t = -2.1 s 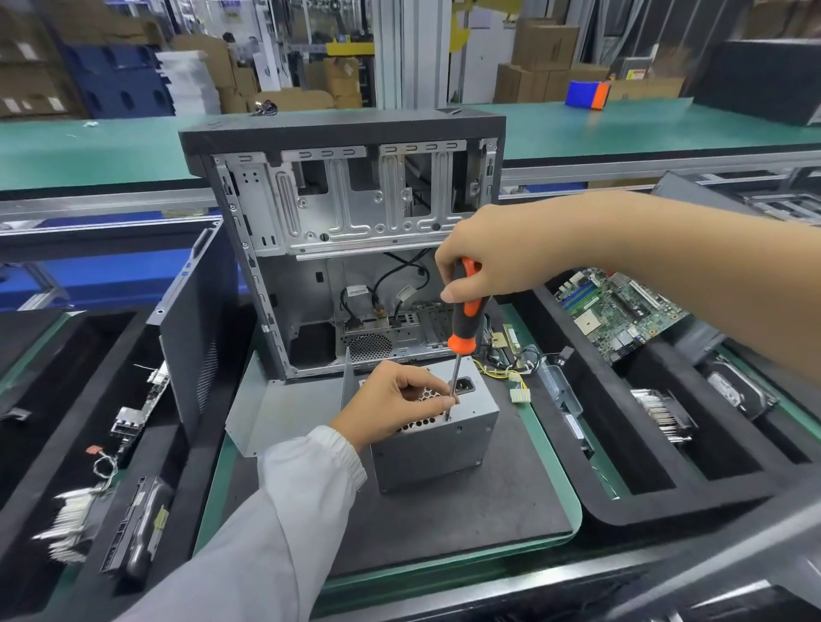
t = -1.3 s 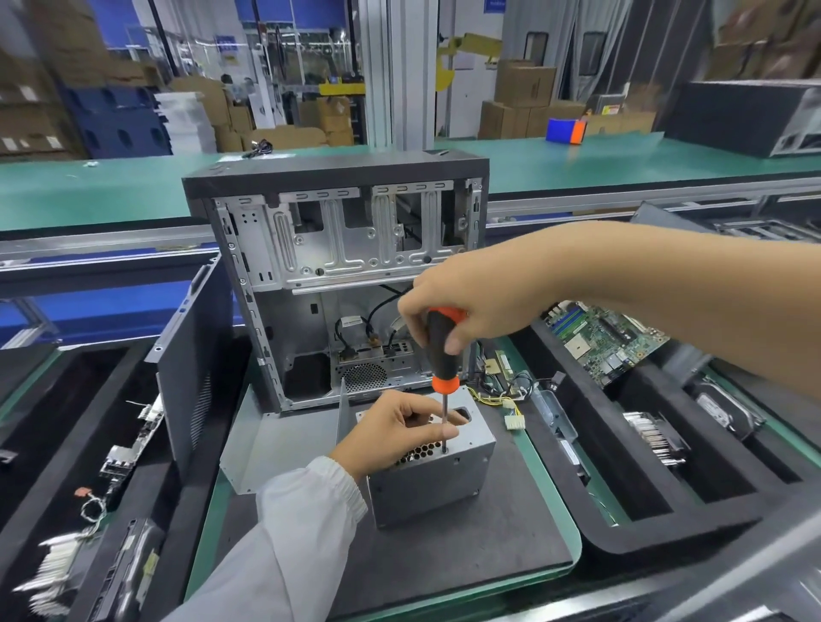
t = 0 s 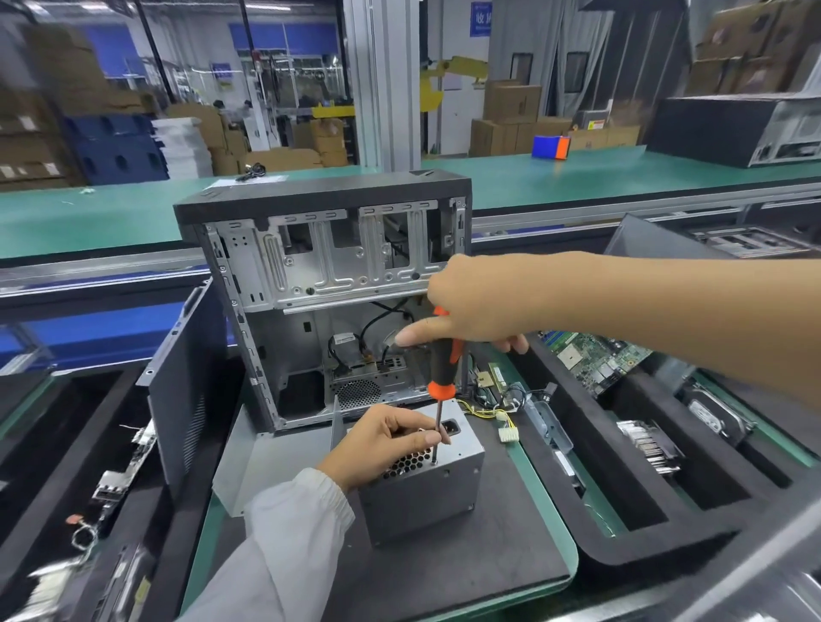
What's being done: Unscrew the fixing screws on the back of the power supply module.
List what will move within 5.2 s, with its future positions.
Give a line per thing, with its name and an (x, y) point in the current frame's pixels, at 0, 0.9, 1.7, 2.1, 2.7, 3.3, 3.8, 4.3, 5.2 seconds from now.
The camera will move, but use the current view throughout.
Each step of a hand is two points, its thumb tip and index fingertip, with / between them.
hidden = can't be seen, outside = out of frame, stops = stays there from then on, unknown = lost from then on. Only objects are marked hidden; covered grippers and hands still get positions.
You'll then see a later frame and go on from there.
orange and black screwdriver: (443, 372) (416, 380) (426, 354) (383, 335) (378, 381) (376, 388) (376, 391) (362, 391) (376, 412)
left hand: (444, 431)/(450, 438) (446, 444)/(448, 440) (434, 443)/(422, 443) (348, 438)/(349, 438) (378, 459)/(353, 496) (378, 462)/(363, 495) (381, 462)/(358, 491) (379, 463)/(357, 488) (384, 469)/(399, 482)
right hand: (393, 347)/(460, 327) (395, 363)/(425, 350) (414, 322)/(447, 336) (381, 303)/(415, 322) (365, 346)/(409, 354) (365, 354)/(401, 363) (365, 359)/(402, 368) (338, 351)/(376, 359) (383, 389)/(368, 381)

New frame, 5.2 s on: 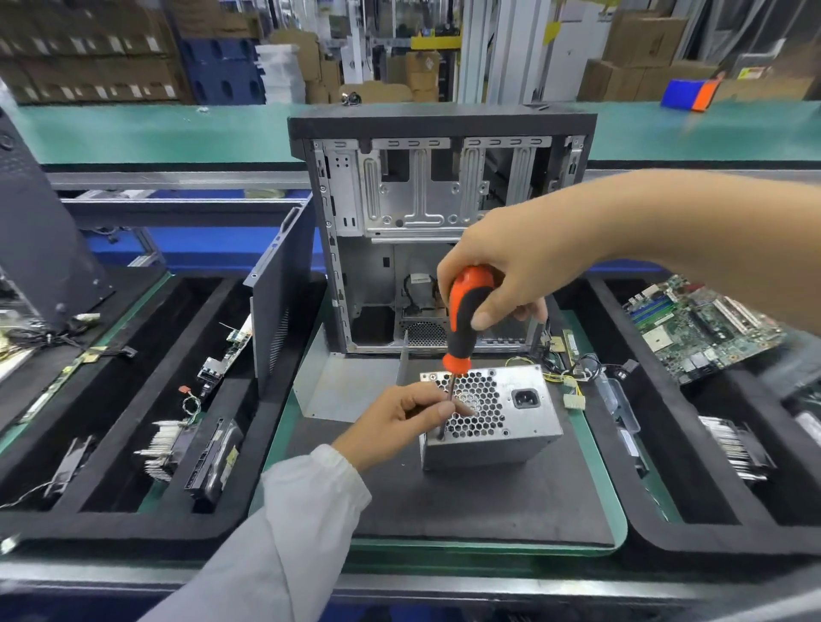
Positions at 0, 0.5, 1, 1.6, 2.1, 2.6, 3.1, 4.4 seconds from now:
orange and black screwdriver: (460, 344) (454, 330) (418, 331) (428, 331) (425, 323) (431, 323) (443, 323) (444, 294)
gray metal power supply module: (490, 421) (480, 415) (472, 417) (465, 416) (469, 417) stops
left hand: (452, 402)/(464, 417) (446, 391)/(459, 400) (449, 396)/(463, 403) (450, 389)/(454, 404) (450, 387)/(458, 404) (452, 384)/(463, 402) (453, 409)/(451, 400) (394, 362)/(388, 385)
right hand: (471, 322)/(456, 312) (407, 283)/(482, 285) (378, 320)/(403, 297) (376, 314)/(430, 291) (369, 287)/(450, 277) (414, 288)/(442, 277) (451, 301)/(429, 297) (436, 273)/(434, 263)

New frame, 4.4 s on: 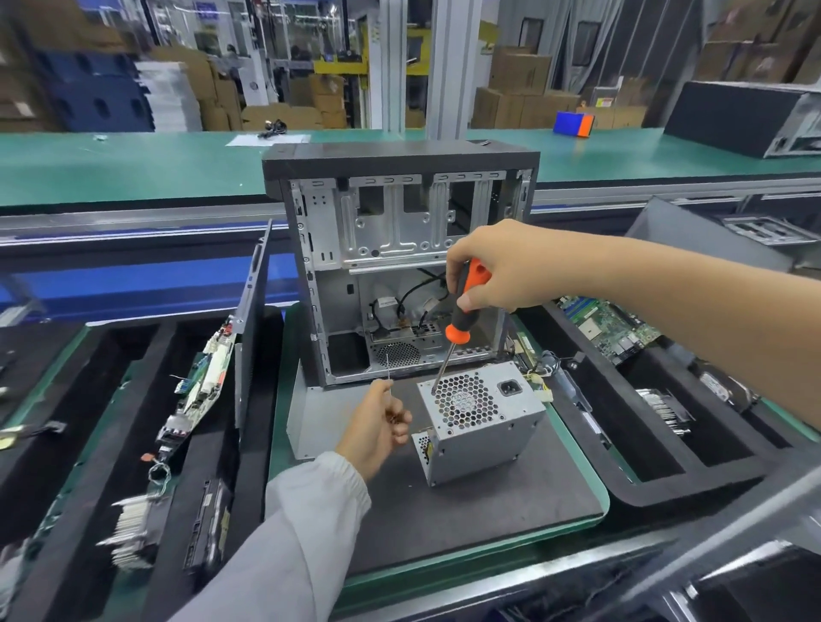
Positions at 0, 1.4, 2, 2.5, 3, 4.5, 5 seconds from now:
orange and black screwdriver: (463, 319) (459, 315) (442, 314) (442, 312) (455, 313) stops
left hand: (393, 387)/(395, 410) (427, 387)/(430, 393) (423, 386)/(428, 401) (424, 380)/(430, 394) stops
right hand: (453, 301)/(450, 292) (451, 297)/(450, 292) (441, 307)/(430, 300) (404, 287)/(463, 281) (425, 287)/(463, 286) (452, 310)/(466, 280) (453, 310)/(453, 282)

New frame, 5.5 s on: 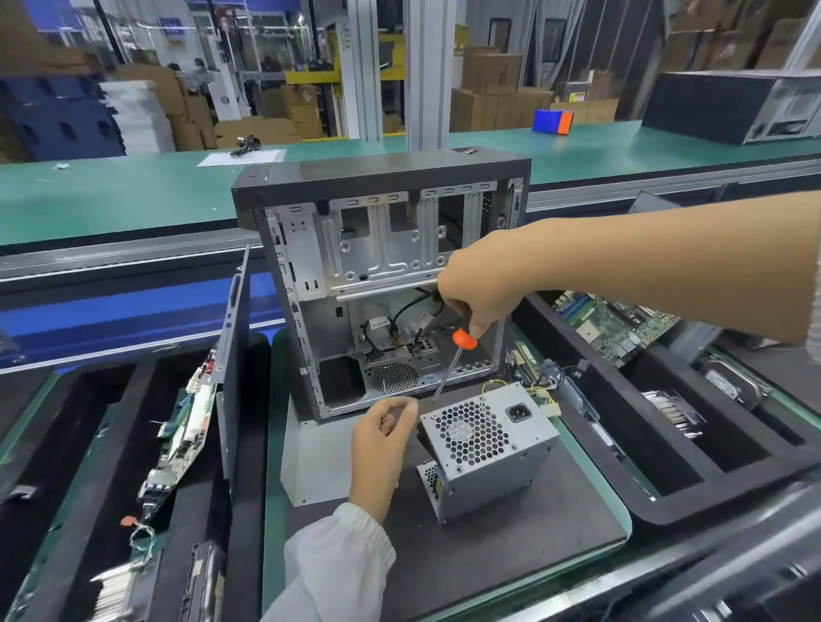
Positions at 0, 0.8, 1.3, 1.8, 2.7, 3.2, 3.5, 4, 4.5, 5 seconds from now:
orange and black screwdriver: (467, 335) (449, 358) (424, 382) (433, 391) (522, 309) (577, 317) (562, 340) (554, 338) (528, 332) (532, 334)
left hand: (415, 403)/(418, 404) (302, 474)/(305, 476) (320, 526)/(343, 508) (348, 542)/(362, 538) (449, 405)/(452, 390) (504, 378)/(490, 404) (501, 381)/(484, 403) (502, 378)/(479, 401) (504, 381)/(483, 404) (508, 381)/(490, 409)
right hand: (460, 330)/(469, 302) (441, 363)/(471, 355) (415, 386)/(443, 380) (423, 395)/(446, 390) (523, 299)/(543, 292) (566, 282)/(584, 295) (547, 306)/(565, 317) (541, 305)/(559, 314) (496, 319)/(512, 281) (513, 323)/(512, 301)

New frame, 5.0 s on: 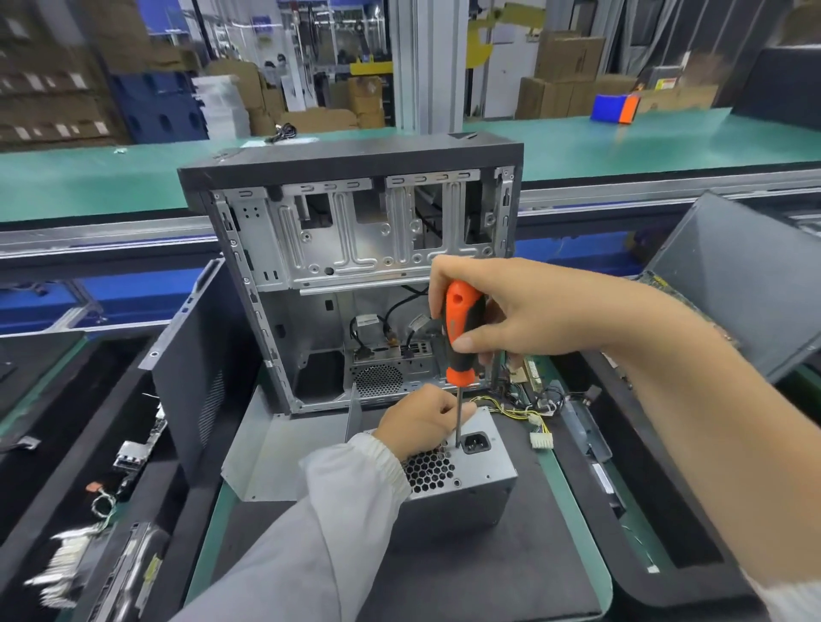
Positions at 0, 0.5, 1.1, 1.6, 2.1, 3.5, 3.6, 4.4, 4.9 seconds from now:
orange and black screwdriver: (462, 357) (472, 357) (469, 365) (466, 362) (488, 377) (463, 419) (465, 418) (468, 419) (483, 408)
left hand: (475, 403)/(448, 433) (477, 400)/(449, 429) (479, 404)/(442, 416) (480, 409)/(447, 425) (475, 409)/(442, 419) (476, 406)/(458, 409) (476, 406)/(456, 407) (478, 410)/(460, 417) (477, 405)/(441, 416)
right hand: (442, 340)/(441, 314) (435, 308)/(464, 305) (429, 306)/(464, 306) (431, 303)/(456, 309) (437, 330)/(498, 317) (476, 355)/(478, 370) (476, 351)/(480, 371) (486, 360)/(489, 375) (502, 362)/(490, 357)

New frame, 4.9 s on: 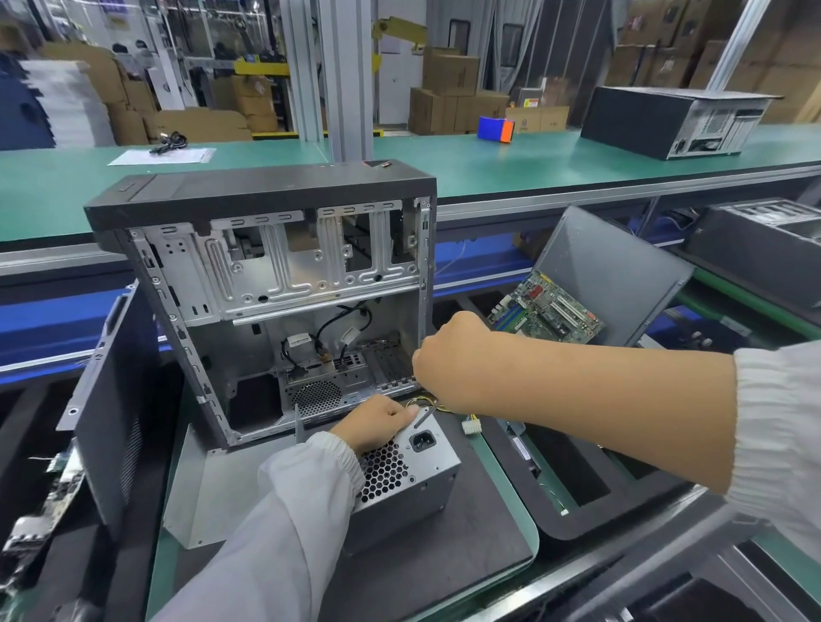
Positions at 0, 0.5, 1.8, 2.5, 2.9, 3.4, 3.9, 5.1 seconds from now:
orange and black screwdriver: (430, 409) (487, 390) (484, 397) (483, 397) (470, 397) (466, 398) (465, 398) (424, 419)
left hand: (418, 406)/(389, 421) (426, 442)/(418, 418) (412, 430)/(420, 424) (411, 432)/(407, 424) (405, 450)/(410, 440) stops
right hand: (442, 369)/(430, 365) (508, 381)/(501, 383) (495, 401)/(496, 392) (492, 400)/(492, 391) (471, 403)/(481, 388) (470, 408)/(478, 385) (468, 409)/(476, 387) (426, 382)/(426, 385)

